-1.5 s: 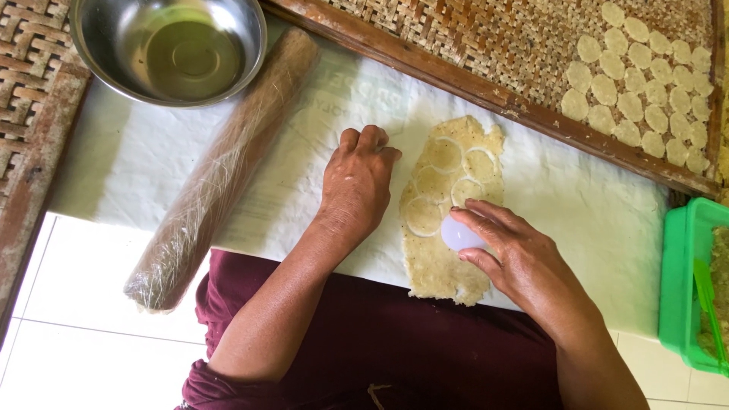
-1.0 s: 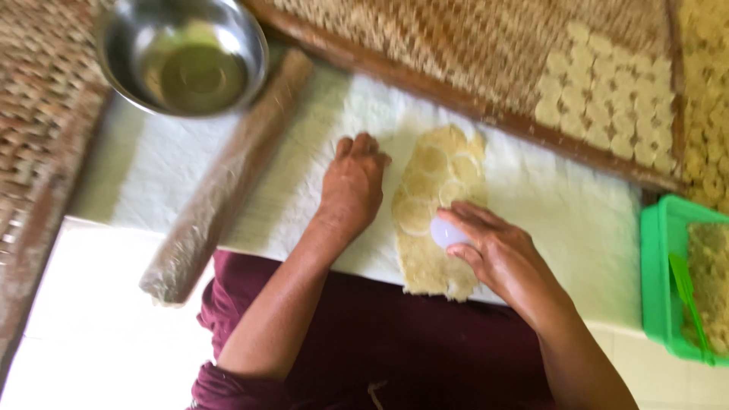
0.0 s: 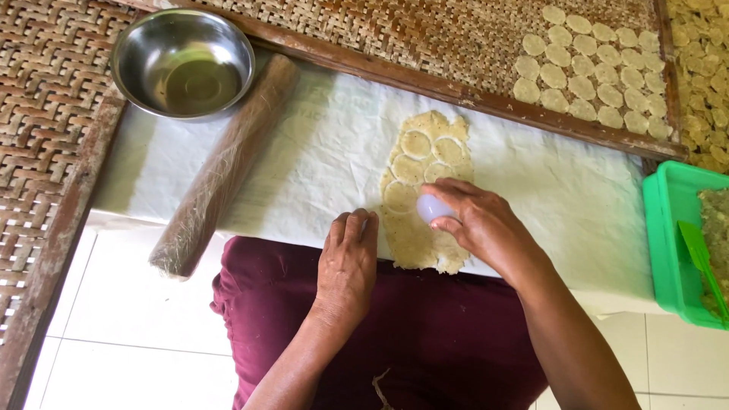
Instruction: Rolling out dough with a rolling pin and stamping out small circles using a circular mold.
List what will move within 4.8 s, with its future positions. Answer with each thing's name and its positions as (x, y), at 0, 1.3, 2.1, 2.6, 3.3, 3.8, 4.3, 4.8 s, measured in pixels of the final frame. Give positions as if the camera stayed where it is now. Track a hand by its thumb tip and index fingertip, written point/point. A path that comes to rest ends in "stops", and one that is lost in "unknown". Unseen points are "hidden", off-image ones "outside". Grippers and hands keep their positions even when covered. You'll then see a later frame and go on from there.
small translucent round plastic mold: (434, 208) (511, 177) (405, 223) (467, 215) (451, 226) (451, 225) (455, 228) (522, 188)
right hand: (432, 226)/(422, 187) (515, 185)/(522, 149) (413, 241)/(402, 204) (470, 232)/(469, 193) (454, 243)/(449, 206) (455, 245)/(449, 209) (454, 245)/(453, 207) (521, 207)/(530, 165)

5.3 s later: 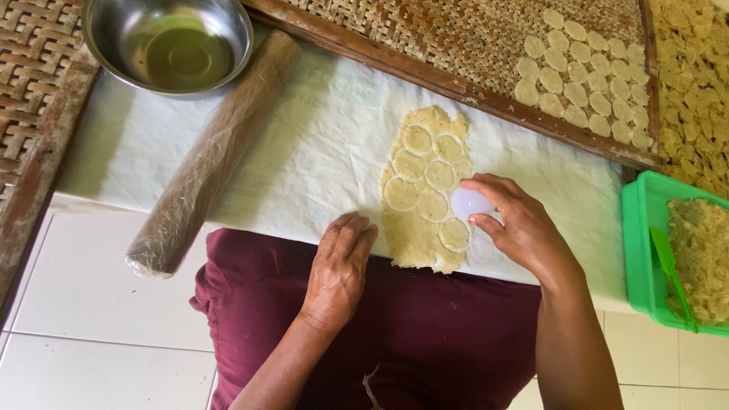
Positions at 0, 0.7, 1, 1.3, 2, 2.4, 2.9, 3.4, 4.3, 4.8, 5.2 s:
small translucent round plastic mold: (470, 203) (459, 195) (461, 197) (465, 201) (557, 200) (572, 223) (581, 225) (593, 229) stops
ragged strip of scrap dough: hidden hidden hidden hidden hidden hidden (471, 131) (430, 114) (495, 155) (481, 166) (489, 159)
left hand: (360, 249)/(372, 223) (360, 248)/(372, 221) (360, 247)/(372, 222) (359, 246)/(371, 222) (351, 251)/(375, 225) (352, 258)/(376, 232) (355, 260)/(377, 235) (354, 263)/(374, 232) (350, 260)/(373, 231) (357, 253)/(373, 229) (356, 253)/(372, 228)
right hand: (469, 220)/(464, 183) (461, 213)/(457, 178) (460, 214)/(458, 175) (460, 217)/(457, 178) (539, 203)/(549, 166) (551, 223)/(544, 182) (506, 132)/(494, 127) (426, 129)/(419, 111) (531, 156)/(524, 145) (493, 163)/(474, 145) (504, 178)/(485, 174)

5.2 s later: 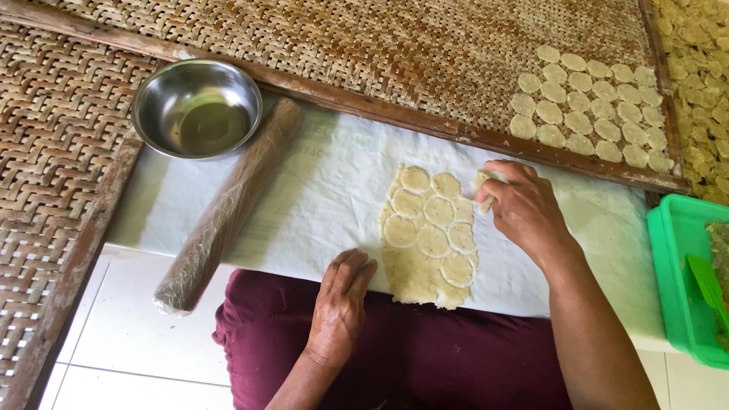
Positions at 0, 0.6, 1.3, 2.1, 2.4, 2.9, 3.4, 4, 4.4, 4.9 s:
small sliver of scrap dough: (464, 210) (464, 210) (464, 210) (463, 210) (473, 211) (491, 191) (499, 194) hidden hidden hidden
right hand: (502, 204)/(482, 202) (487, 199)/(472, 189) (506, 207)/(484, 195) (490, 215)/(473, 207) (503, 202)/(492, 204) (499, 185)/(495, 180) (503, 196)/(510, 181) (537, 191)/(507, 154) (533, 186)/(512, 140) (543, 174)/(531, 144)

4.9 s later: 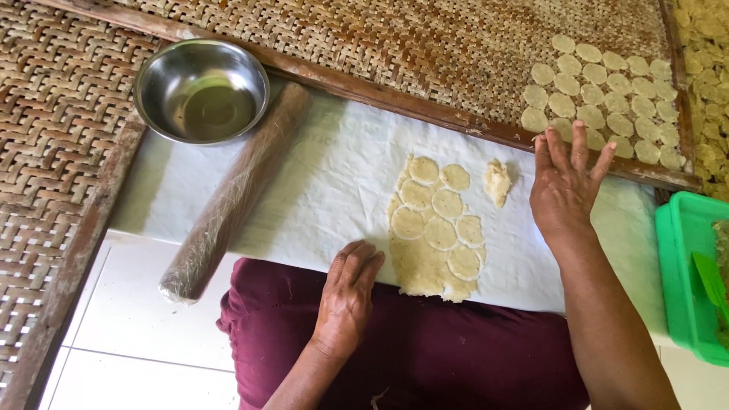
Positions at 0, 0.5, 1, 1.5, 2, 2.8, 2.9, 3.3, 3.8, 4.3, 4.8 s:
left hand: (365, 275)/(379, 252) (368, 282)/(381, 257) (370, 284)/(381, 257) (375, 282)/(385, 254) (376, 284)/(387, 255) (385, 285)/(391, 259) (388, 288)/(393, 261) (395, 291)/(400, 264) (401, 291)/(404, 269) (399, 293)/(405, 266) (351, 273)/(371, 236)
right hand: (552, 172)/(542, 141) (529, 189)/(509, 164) (479, 162)/(501, 109) (488, 141)/(498, 119) (504, 136)/(497, 124) (534, 186)/(508, 176) (525, 168)/(506, 152) (399, 134)/(395, 109) (297, 114)/(275, 123) (304, 84)/(309, 78) (492, 171)/(487, 166)

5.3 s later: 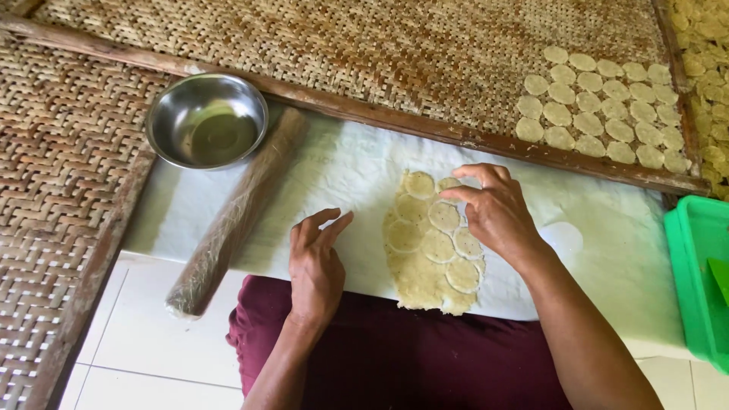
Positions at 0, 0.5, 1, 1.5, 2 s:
right hand: (473, 207)/(445, 199) (459, 204)/(433, 203) (459, 203)/(440, 193) (447, 208)/(440, 201) (457, 188)/(459, 183)

